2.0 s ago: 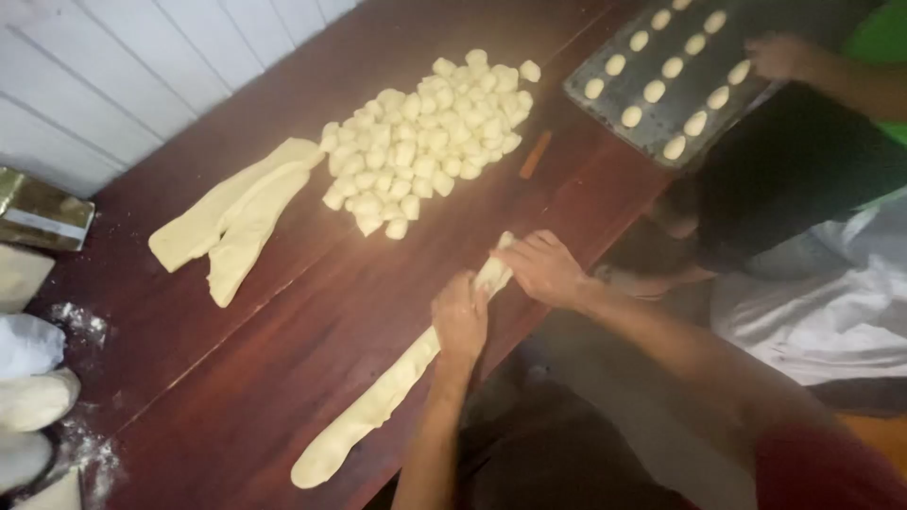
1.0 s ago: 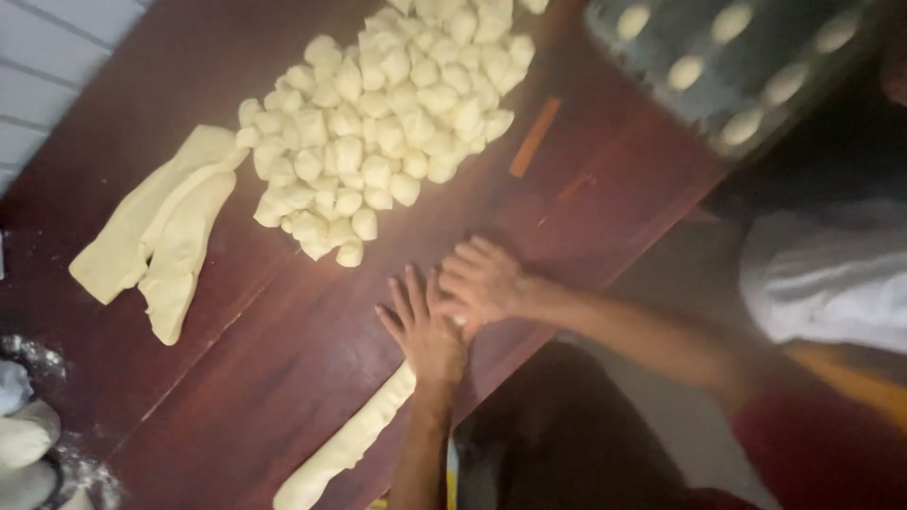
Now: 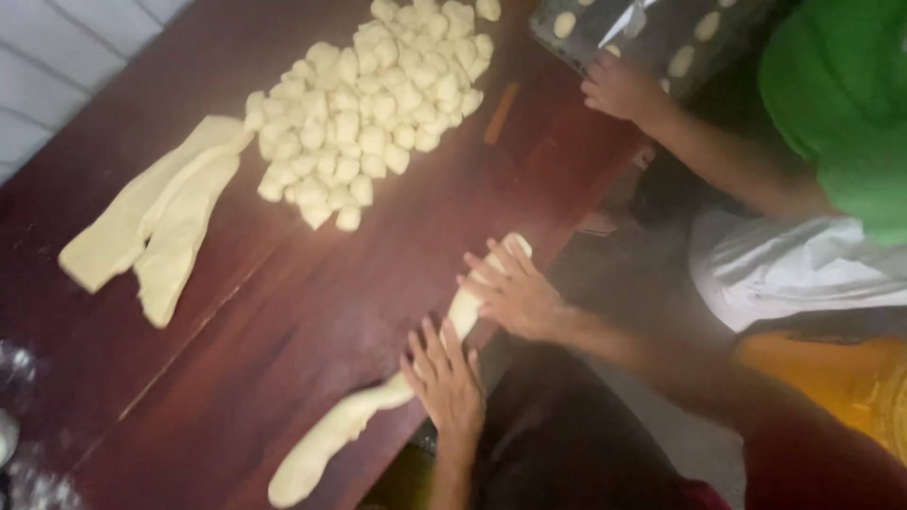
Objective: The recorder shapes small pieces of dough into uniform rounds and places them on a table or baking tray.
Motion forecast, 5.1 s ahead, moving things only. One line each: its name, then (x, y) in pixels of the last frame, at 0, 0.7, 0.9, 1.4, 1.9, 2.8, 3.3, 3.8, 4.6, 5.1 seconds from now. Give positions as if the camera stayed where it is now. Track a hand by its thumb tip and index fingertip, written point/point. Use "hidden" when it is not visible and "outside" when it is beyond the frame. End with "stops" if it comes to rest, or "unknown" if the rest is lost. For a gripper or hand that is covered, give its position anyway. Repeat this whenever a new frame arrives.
long dough rope: (408, 380) (381, 377) (392, 376) (415, 308) (400, 303) (401, 251) (411, 280) (396, 322) (430, 259) (351, 343)
left hand: (469, 343)/(443, 318) (440, 317)/(424, 291) (440, 336)/(435, 310) (488, 247)/(462, 221) (488, 232)/(450, 201) (420, 240)/(371, 214) (493, 230)/(450, 199) (503, 325)/(479, 279) (528, 217)/(516, 201) (479, 291)/(466, 264)
right hand: (474, 315)/(456, 274) (475, 253)/(463, 216) (511, 259)/(499, 219) (481, 257)/(480, 216) (482, 247)/(463, 194) (437, 202)/(433, 148) (468, 183)/(471, 128) (550, 227)/(562, 189) (547, 178)/(544, 148) (470, 284)/(470, 250)

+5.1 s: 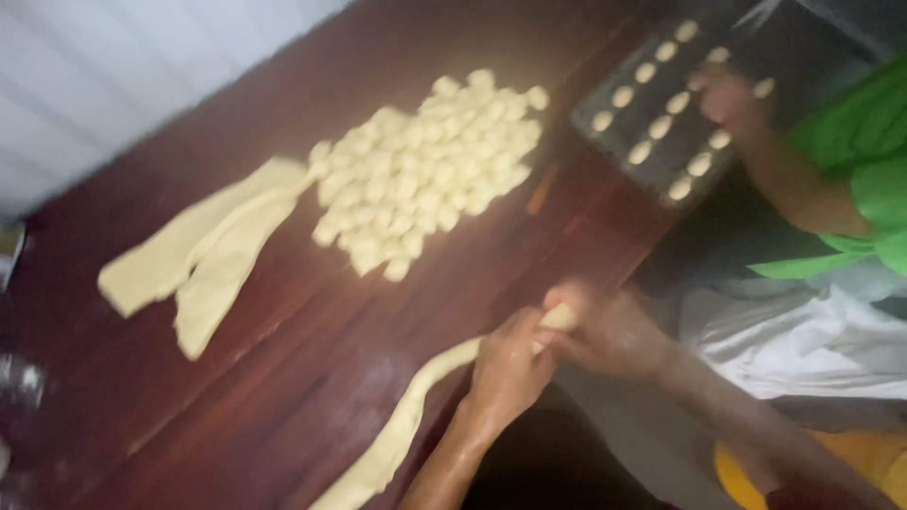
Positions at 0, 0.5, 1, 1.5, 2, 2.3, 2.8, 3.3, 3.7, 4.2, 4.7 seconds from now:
long dough rope: (425, 380) (416, 408) (431, 398) (407, 415) (396, 423) (421, 400) (403, 439) (364, 452) (434, 381) (411, 416) (371, 462)
left hand: (558, 338)/(546, 311) (557, 380)/(549, 360) (467, 312)/(457, 294) (510, 348)/(494, 303) (539, 360)/(524, 331) (553, 321)/(539, 313) (521, 335)/(509, 325) (435, 325)/(440, 314) (513, 288)/(493, 255) (527, 345)/(523, 324) (510, 374)/(510, 362)
right hand: (546, 331)/(549, 298) (526, 357)/(540, 343) (503, 279)/(495, 260) (493, 329)/(488, 291) (524, 347)/(524, 321) (534, 311)/(534, 290) (490, 321)/(499, 311) (483, 307)/(484, 291) (509, 285)/(504, 255) (503, 344)/(511, 322) (467, 306)/(468, 278)

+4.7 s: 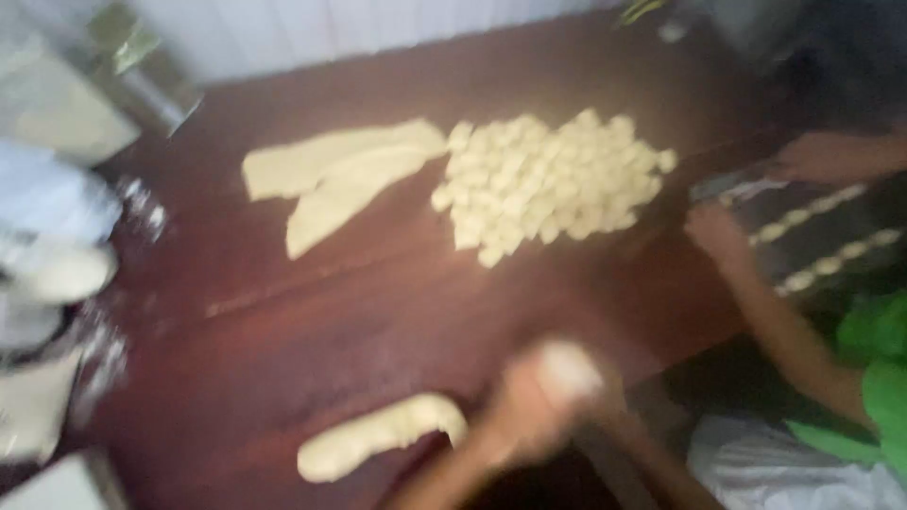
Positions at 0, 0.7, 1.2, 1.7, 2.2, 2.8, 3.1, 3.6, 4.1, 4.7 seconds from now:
long dough rope: (422, 414) (507, 381) (430, 398) (478, 399) (503, 391) (403, 424) (431, 420) (430, 419) (405, 414) (478, 404)
small dough piece: hidden hidden (559, 353) (558, 306) (557, 262) (557, 262) (552, 270) hidden hidden hidden
small dough piece: hidden hidden hidden hidden hidden (545, 367) (571, 287) hidden hidden hidden
left hand: (583, 388)/(588, 376) (616, 356)/(600, 324) (568, 411)/(567, 399) (548, 312)/(527, 278) (590, 361)/(575, 324) (513, 434)/(514, 421) (520, 388)/(521, 388) (493, 375)/(493, 357) (500, 346)/(506, 317) (545, 399)/(538, 386)
right hand: (546, 315)/(557, 291) (600, 342)/(609, 323) (544, 349)/(555, 338) (550, 345)/(548, 296) (578, 348)/(582, 324) (525, 371)/(539, 355) (555, 284)/(569, 261) (565, 180)/(581, 155) (507, 353)/(514, 322) (539, 378)/(540, 362)

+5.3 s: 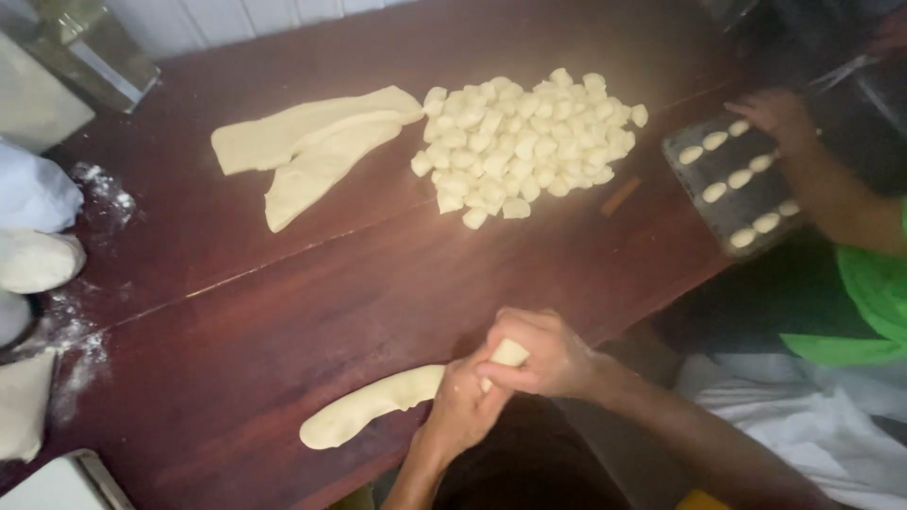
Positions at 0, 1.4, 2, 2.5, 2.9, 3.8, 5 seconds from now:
long dough rope: (418, 384) (451, 410) (464, 340) (460, 328) (447, 371) (470, 361) (502, 325)
left hand: (510, 378)/(506, 351) (383, 457)/(367, 421) (439, 351)/(413, 318) (421, 312)/(389, 286) (442, 397)/(413, 362) (428, 429)/(398, 397) (492, 358)/(459, 327)
right hand: (484, 374)/(494, 356) (534, 379)/(532, 357) (433, 338)/(433, 294) (417, 332)/(412, 286) (448, 402)/(435, 354) (456, 440)/(438, 383) (559, 292)/(550, 248)

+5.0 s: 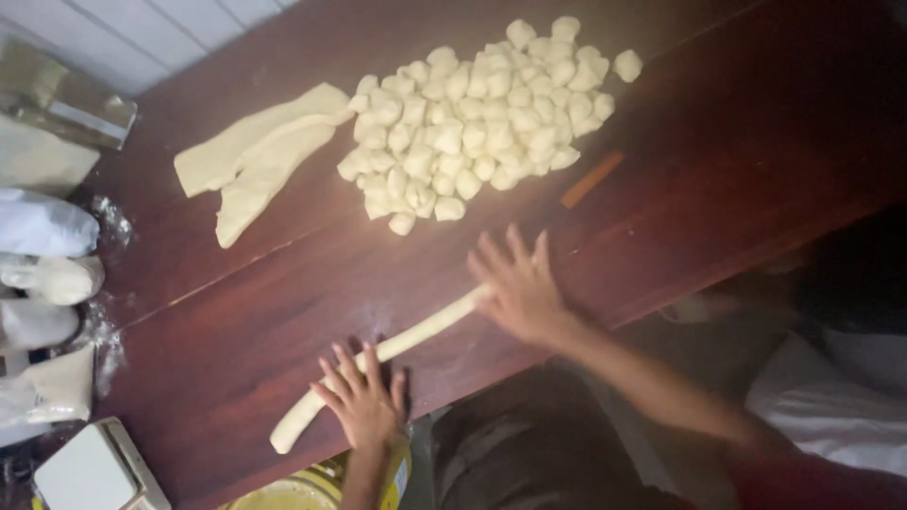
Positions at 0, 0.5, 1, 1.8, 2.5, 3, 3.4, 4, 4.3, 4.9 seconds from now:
long dough rope: (404, 341) (402, 341) (319, 386) (203, 391) (322, 368) (257, 397) (276, 399) (264, 409) (277, 411) (314, 396)
small dough piece: hidden hidden hidden hidden hidden hidden hidden (462, 273) (446, 265) (414, 248)
left hand: (399, 371)/(363, 342) (378, 368)/(352, 337) (426, 377)/(433, 336) (271, 474)/(285, 449) (411, 316)/(428, 291) (340, 396)/(339, 368) (372, 369)/(366, 337) (317, 347)/(322, 335) (327, 321)/(341, 295) (399, 374)/(405, 346)
right hand: (471, 306)/(469, 254) (519, 291)/(522, 254) (444, 357)/(449, 321) (420, 285)/(436, 280) (407, 299)/(403, 275) (305, 385)/(316, 358) (346, 354)/(354, 341) (423, 299)/(449, 292) (352, 341)/(360, 305) (372, 361)/(378, 339)

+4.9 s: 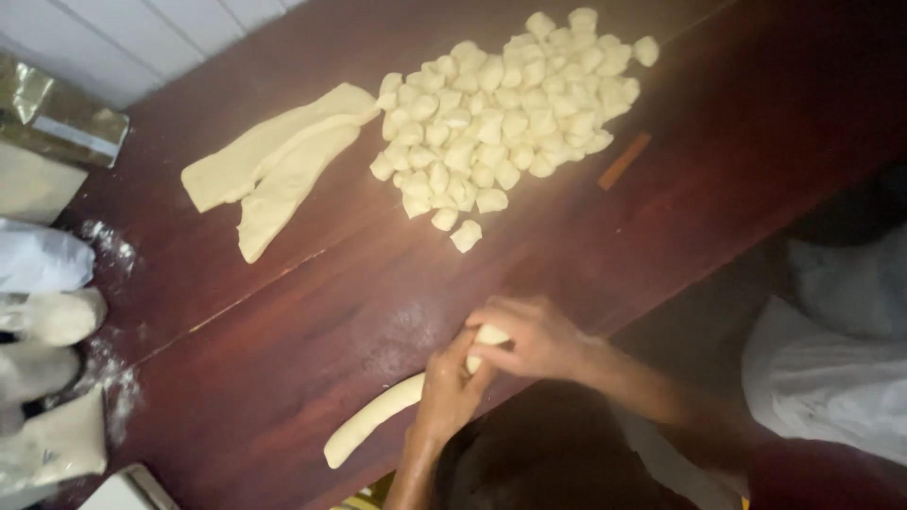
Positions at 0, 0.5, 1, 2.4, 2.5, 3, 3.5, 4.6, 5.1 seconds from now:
long dough rope: (411, 391) (347, 425) (401, 416) (356, 450) (382, 444) (445, 405) (423, 398) (424, 449) (450, 443)
small dough piece: hidden hidden hidden hidden hidden hidden hidden (514, 283) (526, 173)
left hand: (491, 359)/(491, 330) (424, 421)/(409, 404) (371, 369)/(377, 364) (439, 418)/(439, 386) (460, 408)/(452, 395) (422, 345)/(421, 315) (488, 382)/(484, 325) (408, 429)/(418, 425) (415, 423)/(421, 405)
right hand: (474, 346)/(477, 321) (415, 320)/(427, 318) (458, 248)/(458, 225) (402, 425)/(414, 401) (423, 398)/(438, 384) (496, 283)/(520, 243) (477, 359)/(489, 315) (496, 287)/(514, 281) (518, 187)/(533, 172)

